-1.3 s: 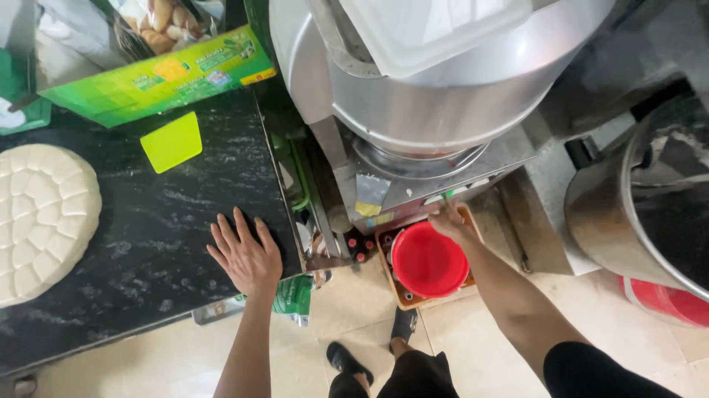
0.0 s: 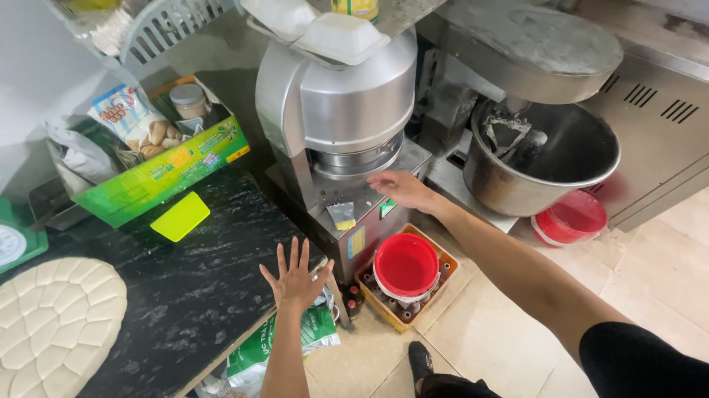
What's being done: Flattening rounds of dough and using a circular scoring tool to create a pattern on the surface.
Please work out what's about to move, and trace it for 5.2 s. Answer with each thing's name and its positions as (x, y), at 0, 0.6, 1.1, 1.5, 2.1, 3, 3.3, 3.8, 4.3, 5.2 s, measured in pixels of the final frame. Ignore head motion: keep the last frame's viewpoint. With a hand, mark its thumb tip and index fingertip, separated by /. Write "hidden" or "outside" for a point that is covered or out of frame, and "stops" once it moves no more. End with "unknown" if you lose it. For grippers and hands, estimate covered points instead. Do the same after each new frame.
round metal pan with handle: (354, 163) (354, 163) (354, 163) (354, 163) (354, 163) (359, 174) (376, 166) (433, 198) (326, 245) outside
scored round of dough: hidden hidden hidden hidden hidden hidden (379, 173) (431, 203) (320, 250) outside
left hand: (331, 265)/(304, 240) (334, 274)/(305, 241) (334, 276)/(305, 241) (334, 277)/(307, 242) (322, 243)/(305, 234) (358, 201)/(348, 205) (349, 207)/(351, 219) (357, 196)/(378, 201) (243, 315)/(254, 303) outside
right hand: (377, 188)/(367, 180) (380, 186)/(372, 176) (388, 178)/(380, 171) (390, 178)/(385, 170) (401, 172)/(399, 166) (401, 151)/(386, 162) (415, 163)/(405, 170) (488, 229)/(486, 230) (399, 224)/(398, 226) outside

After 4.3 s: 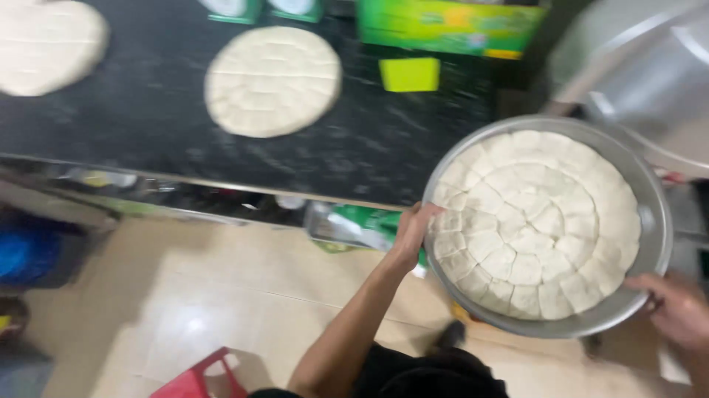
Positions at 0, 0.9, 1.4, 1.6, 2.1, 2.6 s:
round metal pan with handle: (548, 227) (136, 74) (108, 28) (110, 31) outside outside
scored round of dough: (535, 224) (124, 74) (117, 69) (114, 66) (109, 62) (109, 62)
left hand: (441, 211)/(445, 207) (119, 126)/(132, 132) (128, 58)/(137, 52) (140, 82)/(150, 78) (119, 125)/(144, 123) (157, 109)/(185, 108)
right hand: (628, 279)/(619, 277) outside (82, 63)/(81, 46) (86, 74)/(86, 60) (77, 14)/outside outside

